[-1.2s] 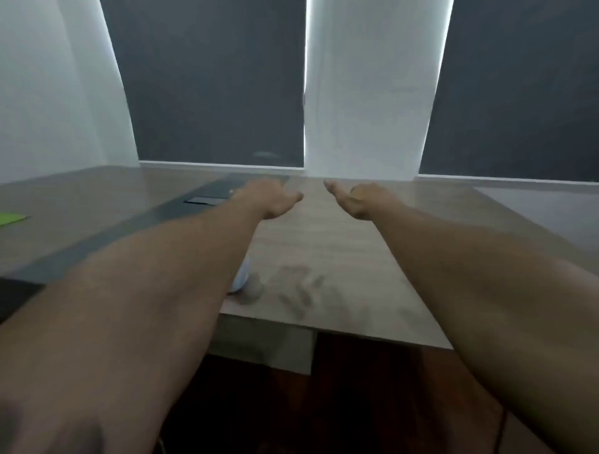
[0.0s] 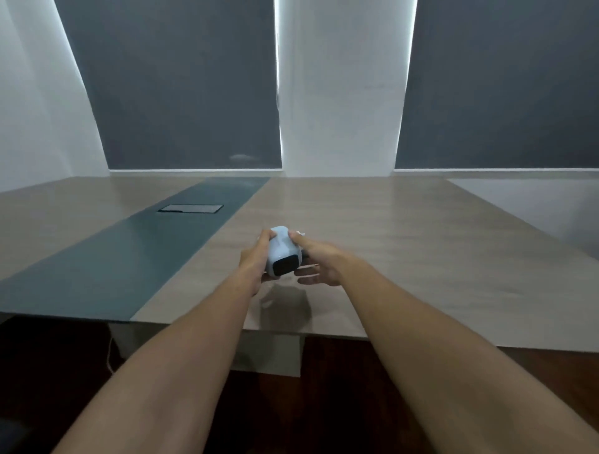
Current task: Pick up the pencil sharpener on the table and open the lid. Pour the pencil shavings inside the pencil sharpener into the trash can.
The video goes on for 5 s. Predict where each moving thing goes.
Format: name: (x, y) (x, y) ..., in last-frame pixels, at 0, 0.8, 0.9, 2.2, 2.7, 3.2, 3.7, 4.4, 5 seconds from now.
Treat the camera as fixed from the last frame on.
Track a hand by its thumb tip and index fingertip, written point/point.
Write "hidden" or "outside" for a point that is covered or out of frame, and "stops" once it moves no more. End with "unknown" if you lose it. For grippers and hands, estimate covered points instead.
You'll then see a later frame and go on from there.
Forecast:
light blue pencil sharpener body: (283, 251) (344, 254) (346, 260) hidden hidden hidden hidden hidden (359, 267)
translucent shavings drawer: hidden (384, 264) (391, 265) outside outside outside outside outside outside
left hand: (276, 234)/(277, 245) (349, 249)/(331, 239) (351, 259)/(335, 242) outside outside outside outside outside (567, 267)/(544, 260)
right hand: (288, 233)/(288, 254) (389, 261)/(398, 257) (395, 267)/(405, 257) outside outside outside outside outside outside

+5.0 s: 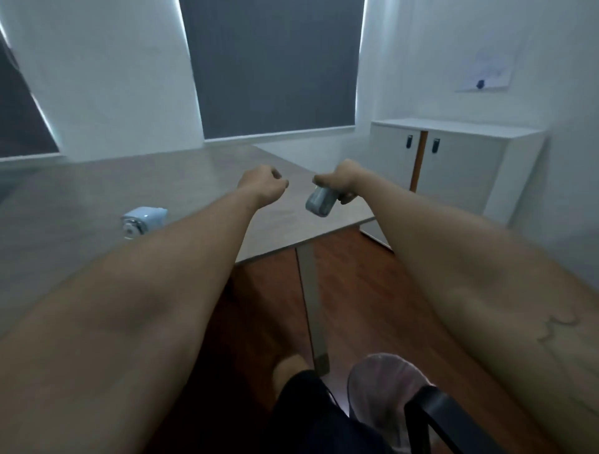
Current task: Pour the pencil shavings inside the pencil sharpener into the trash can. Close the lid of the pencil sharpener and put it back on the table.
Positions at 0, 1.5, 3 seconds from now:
light blue pencil sharpener body: (144, 223) (146, 221) outside
translucent shavings drawer: (322, 200) (184, 215) hidden
left hand: (286, 179)/(280, 180) (133, 205)/(136, 221) outside
right hand: (313, 179)/(331, 188) (187, 198)/(194, 216) (46, 224)/(50, 248)

